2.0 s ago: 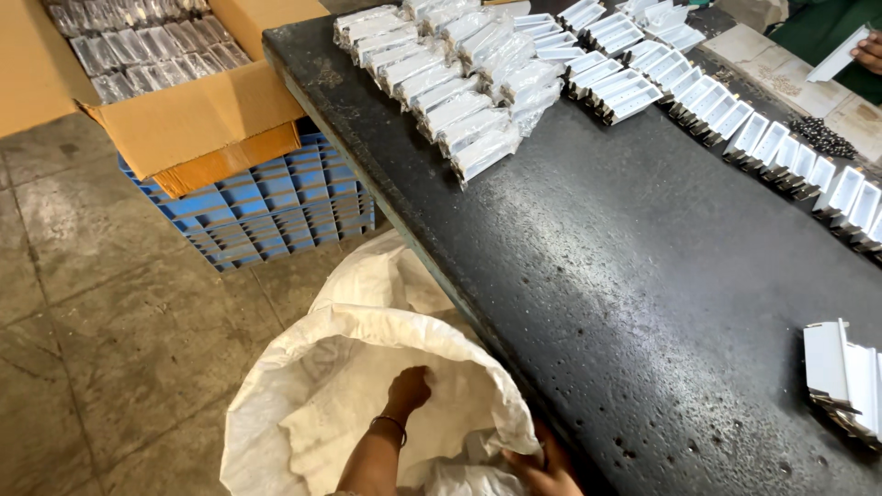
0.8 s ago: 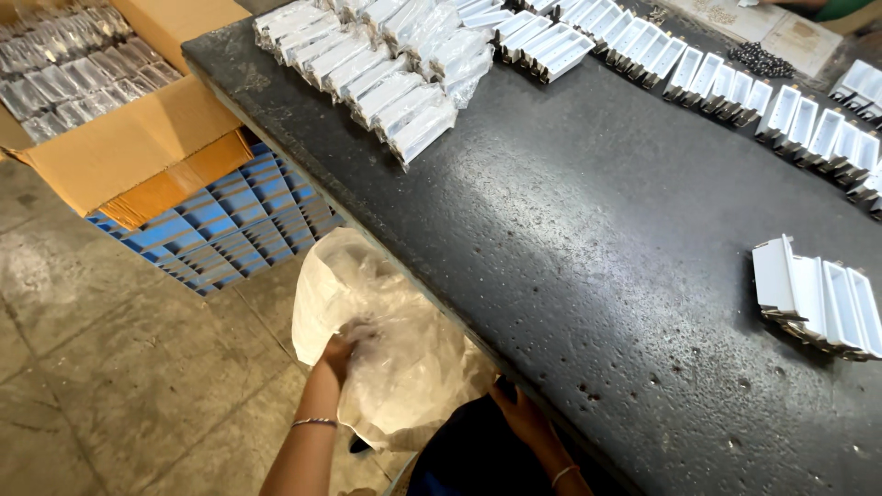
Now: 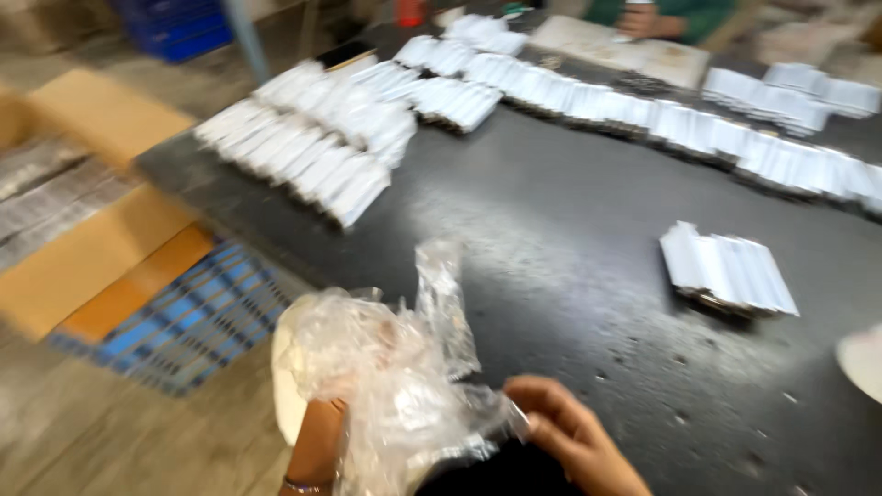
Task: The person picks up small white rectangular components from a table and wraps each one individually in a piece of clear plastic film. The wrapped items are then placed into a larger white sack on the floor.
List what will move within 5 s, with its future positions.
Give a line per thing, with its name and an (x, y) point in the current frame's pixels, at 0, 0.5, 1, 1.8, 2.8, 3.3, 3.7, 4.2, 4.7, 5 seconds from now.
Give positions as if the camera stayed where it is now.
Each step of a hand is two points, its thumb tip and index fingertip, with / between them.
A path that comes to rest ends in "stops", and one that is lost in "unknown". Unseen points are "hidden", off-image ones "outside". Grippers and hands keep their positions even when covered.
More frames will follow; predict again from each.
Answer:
bunch of clear plastic film pieces: (393, 379) (643, 371) (633, 334) (626, 322) (637, 365) (650, 393) (638, 401) (652, 380) (646, 349) (683, 388)
left hand: (380, 362)/(403, 345) (647, 338)/(657, 343) (632, 309)/(633, 322) (620, 288)/(639, 301) (660, 327)/(669, 304) (649, 347)/(666, 355) (652, 358)/(669, 371) (658, 334)/(672, 344) (652, 302)/(666, 289) (658, 331)/(689, 299)
right hand: (519, 421)/(503, 393) (818, 452)/(809, 442) (859, 460)/(849, 449) outside outside (767, 377)/(751, 360) (738, 378)/(726, 364) (781, 372)/(779, 359) outside (776, 392)/(759, 370)

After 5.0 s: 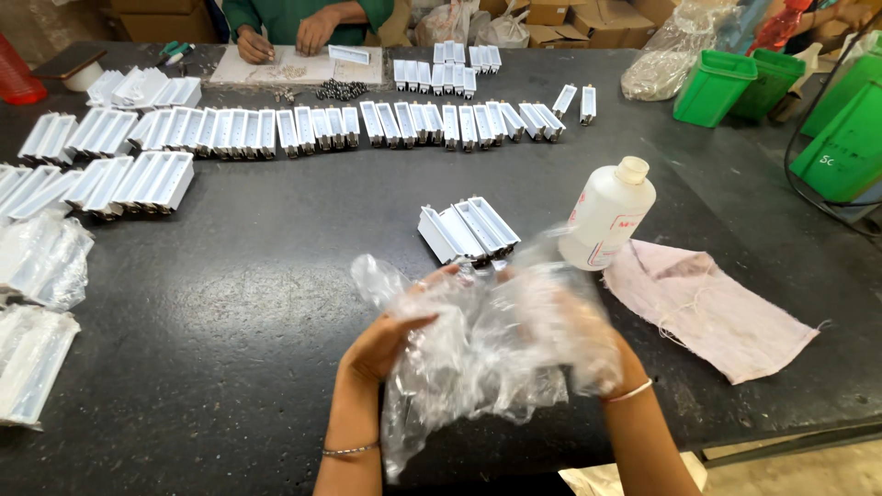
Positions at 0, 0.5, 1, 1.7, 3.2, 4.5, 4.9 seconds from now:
bunch of clear plastic film pieces: (482, 344) (565, 292) (501, 371) (642, 248) (468, 326) (691, 295) (606, 319)
small crumpled clear film piece: hidden hidden hidden hidden hidden (470, 316) (519, 361)
left hand: (439, 315)/(451, 269) (423, 288)/(428, 254) (440, 289)/(434, 272) (399, 263)/(405, 260) (416, 277)/(396, 238) (455, 305)/(457, 264) (504, 335)/(508, 280)
right hand: (535, 305)/(521, 293) (573, 273)/(566, 252) (503, 351)/(481, 291) (629, 228)/(627, 206) (477, 301)/(458, 270) (693, 272)/(677, 248) (621, 315)/(615, 283)

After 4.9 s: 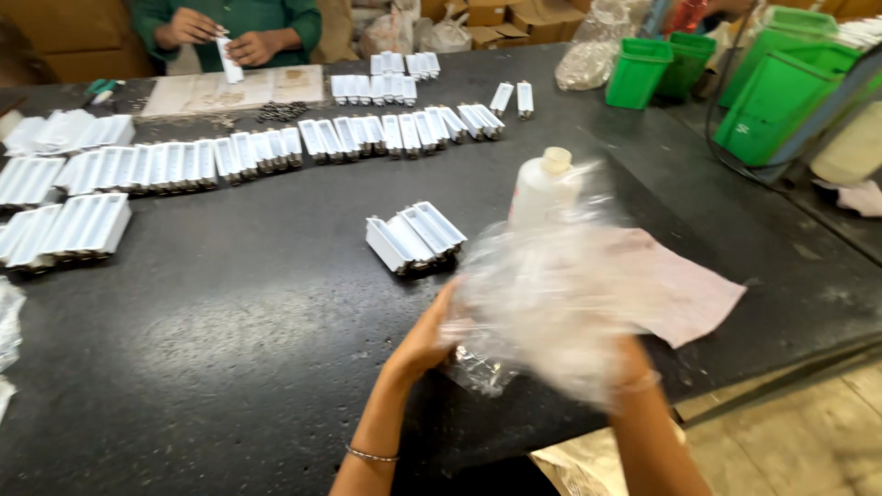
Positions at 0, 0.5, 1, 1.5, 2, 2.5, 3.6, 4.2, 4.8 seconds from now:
bunch of clear plastic film pieces: (551, 303) (477, 347) (484, 343) (478, 345) (484, 343) (484, 337) (497, 308) (501, 312) (522, 286)
small crumpled clear film piece: (480, 355) (444, 355) (404, 354) (361, 358) hidden hidden hidden hidden hidden
white plastic bottle with red print: (544, 197) (544, 197) (544, 197) (544, 197) (544, 197) (544, 197) (521, 251) (528, 216) (541, 221)
left hand: (461, 332)/(460, 278) (454, 292)/(451, 260) (426, 353)/(420, 361) (364, 368)/(362, 324) (505, 342)/(501, 315) (485, 363)/(483, 340) (507, 322)/(458, 275) (513, 351)/(455, 297) (538, 310)/(486, 265)
right hand: (563, 297)/(556, 267) (496, 329)/(497, 304) (490, 313)/(507, 299) (489, 312)/(509, 299) (504, 311)/(507, 305) (546, 236)/(598, 199) (496, 265)/(555, 203) (508, 246)/(547, 203) (520, 240)/(568, 195)

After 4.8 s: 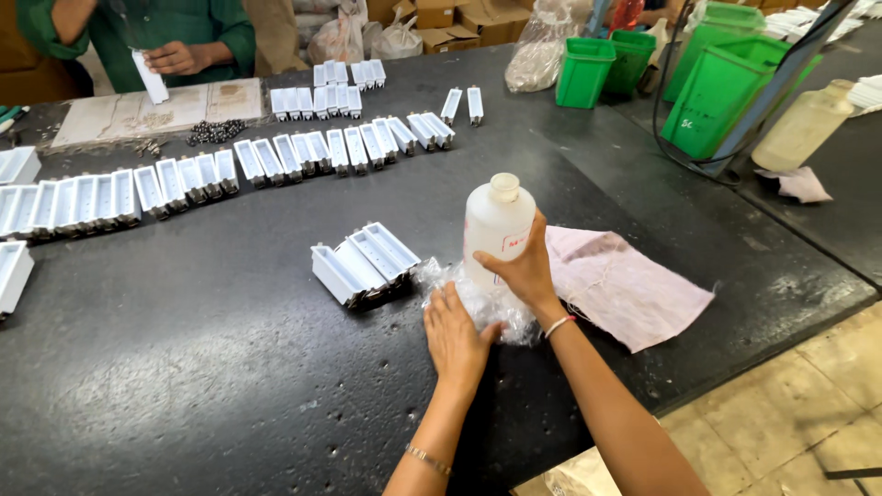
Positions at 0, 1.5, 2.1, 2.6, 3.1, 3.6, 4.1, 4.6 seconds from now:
bunch of clear plastic film pieces: (482, 306) (504, 272) stops
clear plastic film piece: hidden (301, 293) (352, 270) (289, 284) (337, 278) (429, 268) (331, 353) (292, 357)
white plastic bottle with red print: (498, 234) (514, 201) stops
left hand: (503, 325)/(446, 284) (303, 317)/(286, 273) (318, 316)/(290, 272) (301, 301)/(290, 302) (370, 305)/(367, 297) (420, 350)/(422, 344) (279, 313)/(275, 315) (232, 334)/(214, 334)
right hand: (477, 256)/(522, 206) (384, 258)/(384, 240) (400, 267)/(408, 250) (390, 273)/(395, 258) (361, 316)/(354, 289) (379, 280)/(411, 219) (321, 407)/(305, 322) (344, 401)/(337, 333)

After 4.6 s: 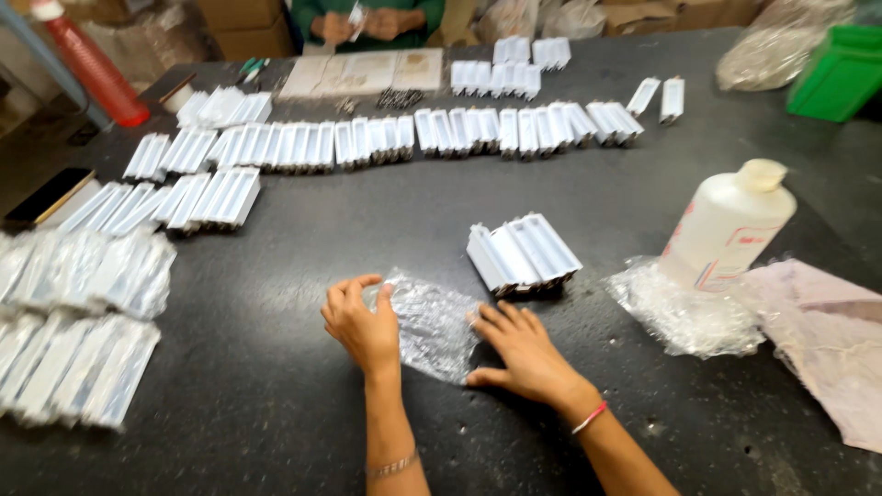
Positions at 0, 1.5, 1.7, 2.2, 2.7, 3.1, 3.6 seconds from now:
clear plastic film piece: (430, 325) (380, 299) (380, 299) (419, 282) (447, 283) (455, 278) (470, 291)
white rectangular component: hidden (467, 312) (468, 324) (480, 307) (466, 284) (478, 278) (452, 290)
left hand: (388, 289)/(374, 285) (429, 278)/(436, 265) (432, 277)/(436, 266) (476, 280)/(480, 269) (497, 288)/(508, 275) (482, 300)/(479, 290) (434, 289)/(428, 276)
right hand: (469, 382)/(474, 315) (495, 310)/(498, 321) (490, 334)/(500, 341) (501, 311)/(496, 318) (499, 313)/(493, 304) (498, 311)/(504, 308) (570, 321)/(569, 307)

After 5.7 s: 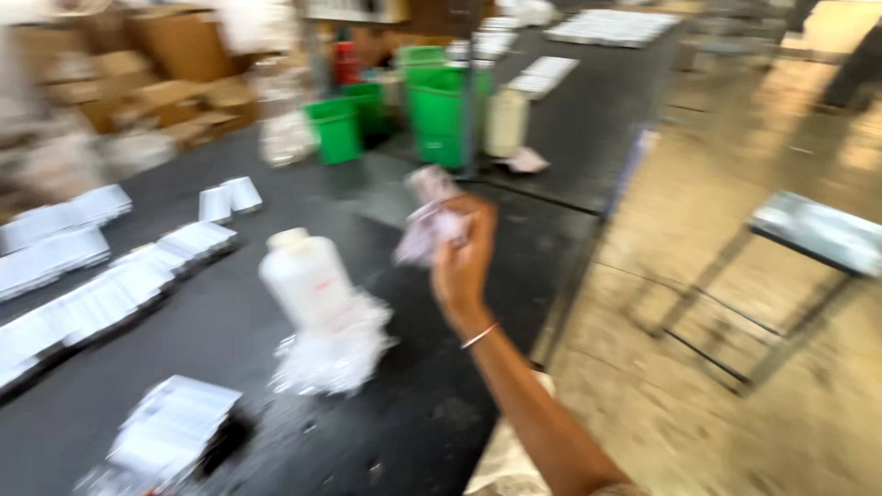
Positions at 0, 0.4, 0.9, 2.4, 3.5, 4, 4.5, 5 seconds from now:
clear plastic film piece: (110, 482) (110, 482) (110, 482) outside outside outside outside outside
pink cloth: (430, 220) (365, 262) stops
white rectangular component: hidden outside outside outside outside outside (176, 491) outside
left hand: (176, 468)/(176, 453) outside outside outside outside outside outside outside/(108, 490)
right hand: (446, 228)/(450, 211) (392, 231)/(373, 212) (227, 405)/(219, 394) outside (198, 459)/(203, 446) (188, 473)/(174, 489) (191, 484)/(177, 486) outside

